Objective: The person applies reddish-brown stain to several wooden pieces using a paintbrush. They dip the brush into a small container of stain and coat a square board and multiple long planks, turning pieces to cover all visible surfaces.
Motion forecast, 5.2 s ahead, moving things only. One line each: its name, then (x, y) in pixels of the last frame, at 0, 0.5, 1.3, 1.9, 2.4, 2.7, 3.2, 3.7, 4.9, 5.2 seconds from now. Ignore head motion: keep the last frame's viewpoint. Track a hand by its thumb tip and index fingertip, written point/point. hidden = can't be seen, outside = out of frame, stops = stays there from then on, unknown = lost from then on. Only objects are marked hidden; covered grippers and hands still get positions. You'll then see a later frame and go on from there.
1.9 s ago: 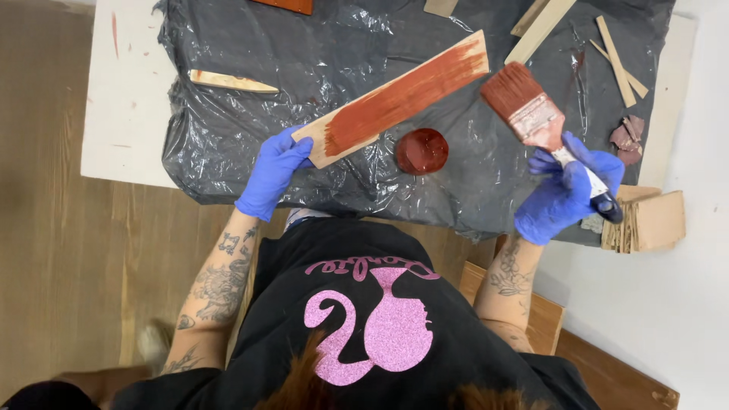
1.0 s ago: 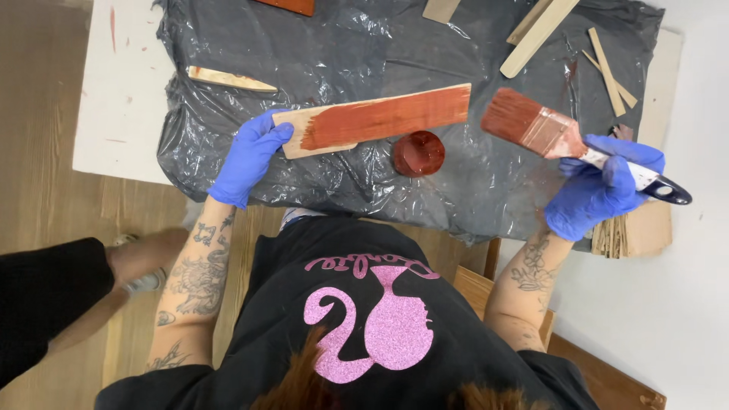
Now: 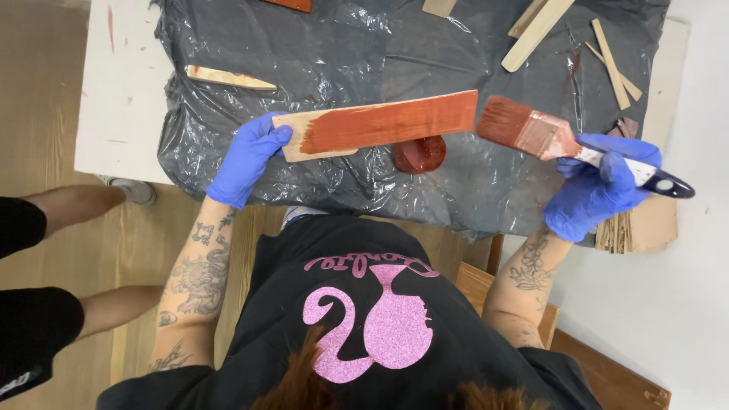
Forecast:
thin notched wooden plank: (377, 124) (383, 123) (407, 120) (408, 104) (413, 86) (413, 72) (404, 69) (418, 62) (396, 33) (425, 85)
paintbrush with white and dark handle: (579, 149) (524, 144) (425, 176) (429, 145) (457, 162) (414, 168) (397, 162) (422, 166) (647, 165) (615, 155)
left hand: (289, 127)/(299, 121) (318, 148)/(325, 131) (346, 155)/(347, 133) (354, 148)/(353, 125) (353, 136)/(352, 116) (356, 131)/(353, 111) (355, 127)/(352, 107) (365, 119)/(362, 99) (295, 76)/(314, 75) (354, 107)/(370, 103)
right hand: (608, 156)/(599, 143) (531, 145)/(529, 135) (421, 196)/(423, 176) (431, 166)/(428, 149) (456, 177)/(459, 162) (414, 189)/(409, 171) (400, 180)/(398, 167) (425, 188)/(434, 163) (628, 192)/(633, 181) (594, 176)/(598, 171)

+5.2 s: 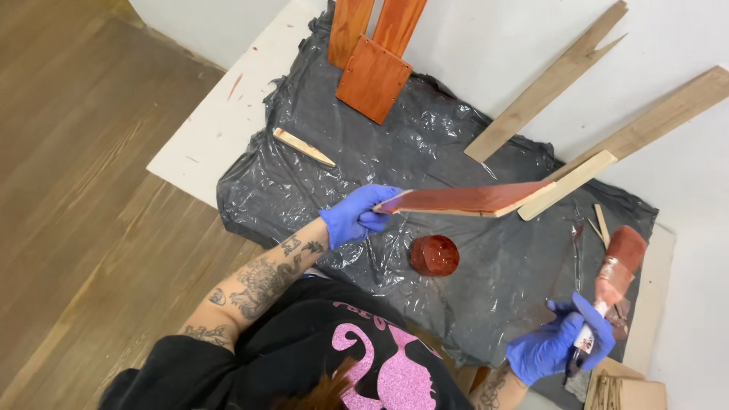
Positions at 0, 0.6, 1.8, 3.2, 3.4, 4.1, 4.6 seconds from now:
thin notched wooden plank: (458, 202) (444, 245) (445, 137) (470, 187) (447, 179) (401, 170) (398, 167)
paintbrush with white and dark handle: (601, 303) (534, 267) (517, 270) (498, 247) (510, 255) (514, 276) (484, 267)
left hand: (398, 199)/(411, 200) (389, 216)/(409, 214) (372, 168)/(373, 161) (469, 226)/(500, 184) (451, 204)/(474, 162) (405, 198)/(422, 154) (396, 192)/(415, 152)
right hand: (583, 315)/(587, 313) (522, 290)/(523, 290) (505, 275)/(508, 279) (427, 260)/(477, 246) (457, 265)/(485, 258) (533, 285)/(528, 287) (503, 273)/(495, 267)

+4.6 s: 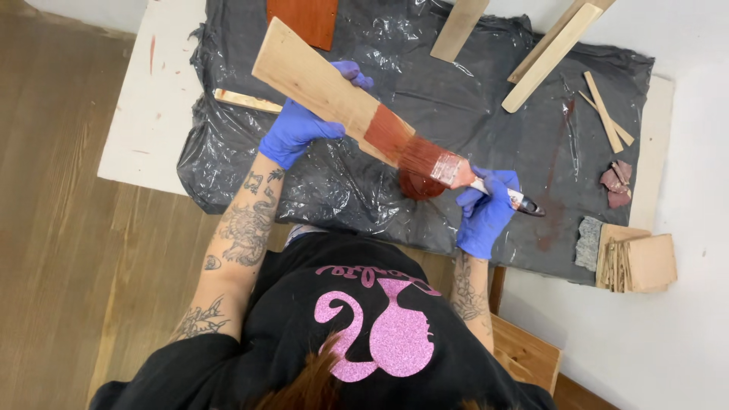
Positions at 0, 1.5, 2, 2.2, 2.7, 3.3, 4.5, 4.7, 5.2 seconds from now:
thin notched wooden plank: (338, 98) (356, 97) (354, 93) (350, 88) (319, 60) (343, 80) (362, 87) (364, 67) (373, 79)
paintbrush with white and dark handle: (467, 179) (472, 184) (474, 182) (507, 183) (516, 177) (474, 172) (454, 162) (475, 164) (466, 162)
left hand: (344, 127)/(354, 72) (366, 134)/(378, 76) (368, 125)/(370, 73) (361, 119)/(364, 65) (316, 67)/(310, 22) (346, 71)/(326, 52) (320, 68)/(352, 61) (318, 60)/(347, 48) (328, 63)/(367, 60)
right hand: (488, 179)/(478, 175) (492, 186)/(484, 186) (488, 183)/(484, 188) (529, 191)/(523, 205) (535, 185)/(525, 190) (489, 173)/(486, 162) (476, 175)/(469, 163) (498, 187)/(496, 172) (487, 176)/(488, 168)

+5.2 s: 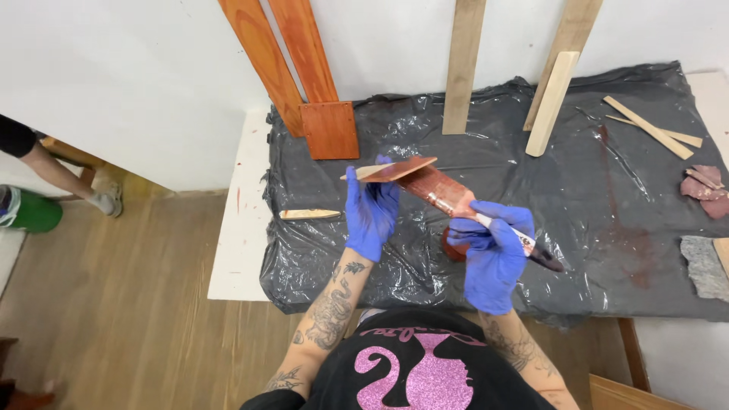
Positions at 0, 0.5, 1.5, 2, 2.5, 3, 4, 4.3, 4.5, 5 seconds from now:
thin notched wooden plank: (385, 172) (378, 166) (366, 130) (353, 113) (337, 106) (342, 132) (367, 131) (387, 155) (378, 156) (378, 171)
paintbrush with white and dark handle: (473, 214) (473, 229) (490, 200) (483, 194) (517, 192) (492, 185) (531, 247) (528, 252) (520, 251) (492, 261)
left hand: (348, 172)/(376, 160) (342, 166)/(368, 157) (323, 119)/(346, 94) (302, 107)/(327, 73) (289, 102)/(312, 68) (293, 104)/(344, 66) (365, 145)/(388, 103) (393, 167)/(400, 129) (375, 174)/(400, 136) (375, 187)/(400, 149)
right hand: (496, 221)/(496, 214) (493, 241)/(495, 232) (513, 224)/(508, 201) (504, 210)/(494, 190) (540, 210)/(537, 191) (510, 205)/(502, 182) (554, 243)/(547, 252) (546, 242)/(535, 252) (537, 250)/(524, 245) (500, 264)/(491, 251)

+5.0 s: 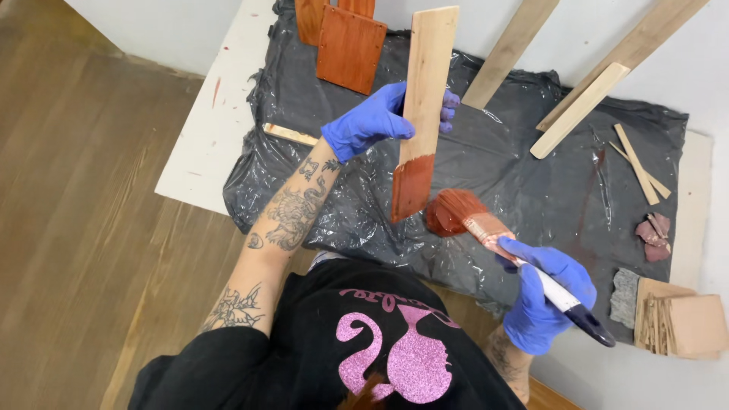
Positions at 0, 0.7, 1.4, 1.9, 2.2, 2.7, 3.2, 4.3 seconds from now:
thin notched wooden plank: (423, 117) (437, 132) (419, 119) (459, 93) (447, 104) (415, 117) (420, 119) (416, 151)
paintbrush with white and dark handle: (515, 254) (481, 229) (491, 252) (519, 251) (517, 255) (513, 251) (510, 248) (515, 247)
left hand: (417, 135)/(453, 101) (429, 159)/(462, 120) (415, 133)/(445, 93) (446, 131)/(443, 66) (445, 146)/(440, 81) (427, 117)/(427, 89) (435, 132)/(430, 88) (441, 134)/(438, 90)
right hand: (527, 261)/(512, 242) (490, 231)/(477, 216) (501, 254)/(485, 241) (530, 254)/(518, 243) (530, 259)/(519, 247) (523, 250)/(511, 239) (521, 252)/(510, 238) (529, 256)/(519, 239)

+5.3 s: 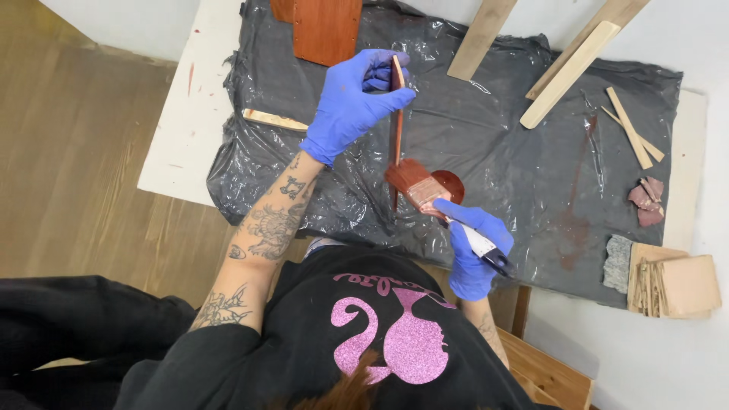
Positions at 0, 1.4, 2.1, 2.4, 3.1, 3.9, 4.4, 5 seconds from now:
thin notched wooden plank: (398, 131) (392, 131) (400, 148) (395, 126) (388, 125) (404, 140) (407, 133) (405, 131)
paintbrush with white and dark handle: (448, 213) (458, 213) (468, 196) (454, 211) (466, 216) (476, 201) (476, 210) (462, 207)
left hand: (411, 91)/(408, 60) (404, 93)/(399, 54) (423, 115)/(423, 76) (405, 84)/(406, 46) (398, 80)/(400, 40) (395, 121)/(419, 72) (392, 111)/(426, 60) (401, 119)/(433, 70)
right hand: (452, 220)/(445, 205) (470, 211)/(458, 204) (483, 213)/(473, 187) (469, 214)/(456, 203) (481, 219)/(469, 208) (490, 213)/(474, 190) (488, 215)/(481, 202) (469, 212)/(461, 198)

